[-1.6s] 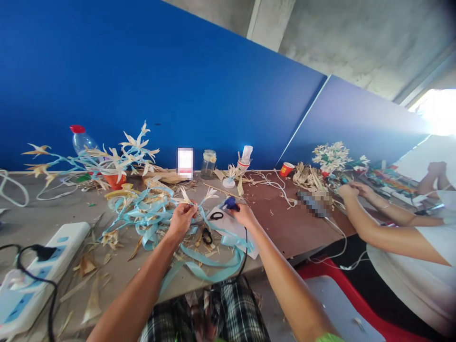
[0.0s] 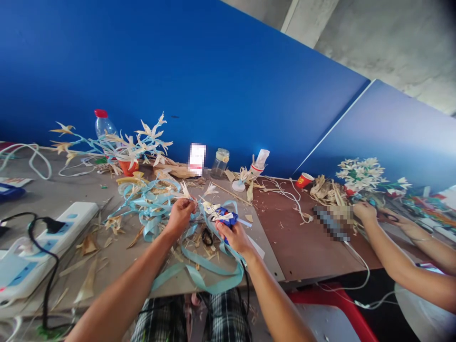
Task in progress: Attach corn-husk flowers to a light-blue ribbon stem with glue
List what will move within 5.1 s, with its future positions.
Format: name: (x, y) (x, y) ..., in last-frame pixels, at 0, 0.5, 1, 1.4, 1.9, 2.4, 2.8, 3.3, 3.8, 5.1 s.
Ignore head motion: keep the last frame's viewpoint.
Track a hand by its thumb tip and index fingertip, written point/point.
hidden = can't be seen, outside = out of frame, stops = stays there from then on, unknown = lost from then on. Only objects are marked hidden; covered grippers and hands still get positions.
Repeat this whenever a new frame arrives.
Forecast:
blue hot glue gun: (226, 218) (226, 218) (226, 218) (226, 218) (227, 216) (227, 216) (235, 207) (230, 212) stops
right hand: (218, 224)/(219, 233) (218, 224)/(222, 235) (218, 224)/(223, 235) (218, 225)/(223, 235) (218, 224)/(223, 234) (219, 223)/(223, 233) (230, 213)/(232, 215) (234, 206)/(235, 201) (202, 204)/(201, 205) (204, 199)/(205, 204)

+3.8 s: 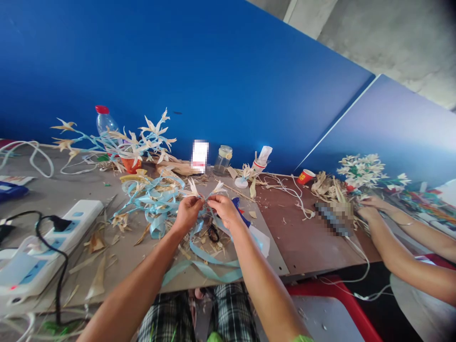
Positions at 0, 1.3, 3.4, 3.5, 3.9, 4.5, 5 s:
corn-husk flower sprig with light-blue ribbon stem: (204, 198) (207, 198) (207, 202) (204, 201) (196, 206) (200, 201) (203, 200)

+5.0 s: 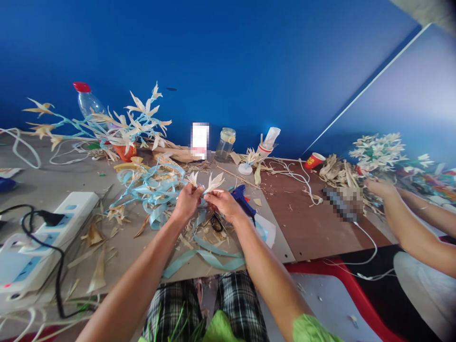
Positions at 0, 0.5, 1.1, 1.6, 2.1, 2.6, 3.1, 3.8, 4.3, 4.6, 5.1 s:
corn-husk flower sprig with light-blue ribbon stem: (204, 189) (207, 189) (206, 188) (203, 184) (209, 185) (208, 186) (210, 187) (216, 186) (210, 185) stops
left hand: (205, 188)/(199, 193) (207, 188)/(206, 192) (206, 190)/(205, 194) (203, 187)/(203, 190) (209, 189)/(205, 190) (211, 191)/(204, 194) (209, 192)/(206, 193) (214, 197)/(214, 197) (216, 194)/(213, 196) (214, 197)/(216, 192) (216, 196)/(213, 200)
right hand: (203, 197)/(206, 200) (206, 196)/(209, 199) (205, 196)/(206, 195) (206, 200)/(211, 200) (218, 191)/(223, 203) (209, 198)/(211, 201) (214, 196)/(212, 200) (215, 199)/(215, 206) (216, 200)/(214, 203) (217, 199)/(214, 204) (217, 201)/(217, 208)

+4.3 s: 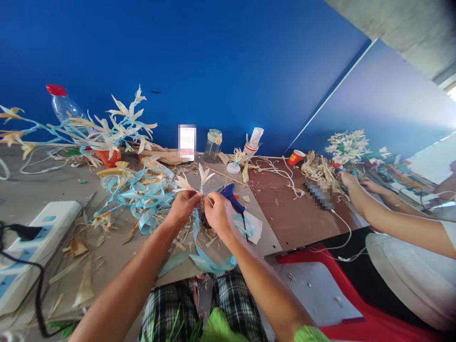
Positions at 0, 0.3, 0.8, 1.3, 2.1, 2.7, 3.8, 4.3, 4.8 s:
corn-husk flower sprig with light-blue ribbon stem: (199, 186) (200, 186) (201, 187) (207, 185) (203, 188) (205, 189) (205, 189) (209, 193) (205, 186)
left hand: (205, 194)/(203, 197) (204, 196)/(205, 192) (206, 196)/(203, 200) (206, 198)/(208, 197) (209, 198)/(207, 201) (212, 198)/(208, 203) (214, 200)/(208, 206) (211, 205)/(211, 204) (210, 196)/(204, 200)
right hand: (206, 200)/(204, 203) (207, 199)/(204, 204) (206, 201)/(207, 207) (210, 201)/(209, 207) (208, 209)/(211, 213) (211, 208)/(210, 214) (213, 210)/(211, 217) (210, 209)/(209, 215) (211, 211)/(213, 223)

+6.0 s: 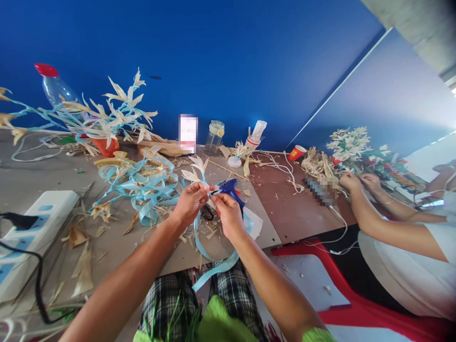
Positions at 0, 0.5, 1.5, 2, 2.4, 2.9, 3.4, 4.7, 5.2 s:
left hand: (212, 187)/(207, 192) (213, 188)/(214, 190) (208, 186)/(210, 187) (214, 189)/(212, 191) (213, 189)/(212, 188) (210, 185)/(208, 190) (207, 185)/(204, 189) (206, 184)/(200, 189) (210, 185)/(215, 189)

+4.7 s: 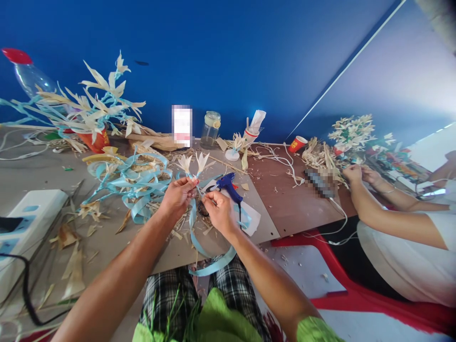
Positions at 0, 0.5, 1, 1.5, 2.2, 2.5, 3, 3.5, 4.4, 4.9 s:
corn-husk flower sprig with light-blue ribbon stem: (195, 173) (202, 169) (213, 168) (228, 176) (227, 174) (224, 174) (225, 179) (215, 174) (202, 166) (205, 168)
left hand: (200, 180)/(195, 184) (204, 180)/(210, 184) (217, 196)/(217, 195) (215, 197)/(216, 187) (215, 196)/(214, 195) (216, 196)/(214, 195) (217, 191)/(214, 188) (211, 187)/(207, 189) (198, 184)/(193, 183) (202, 185)/(196, 185)
right hand: (205, 198)/(203, 203) (210, 191)/(207, 196) (213, 189)/(211, 192) (217, 191)/(218, 196) (219, 190)/(212, 191) (218, 190)/(214, 191) (217, 192)/(212, 196) (212, 191)/(212, 200) (246, 179)/(244, 177) (226, 191)/(232, 183)

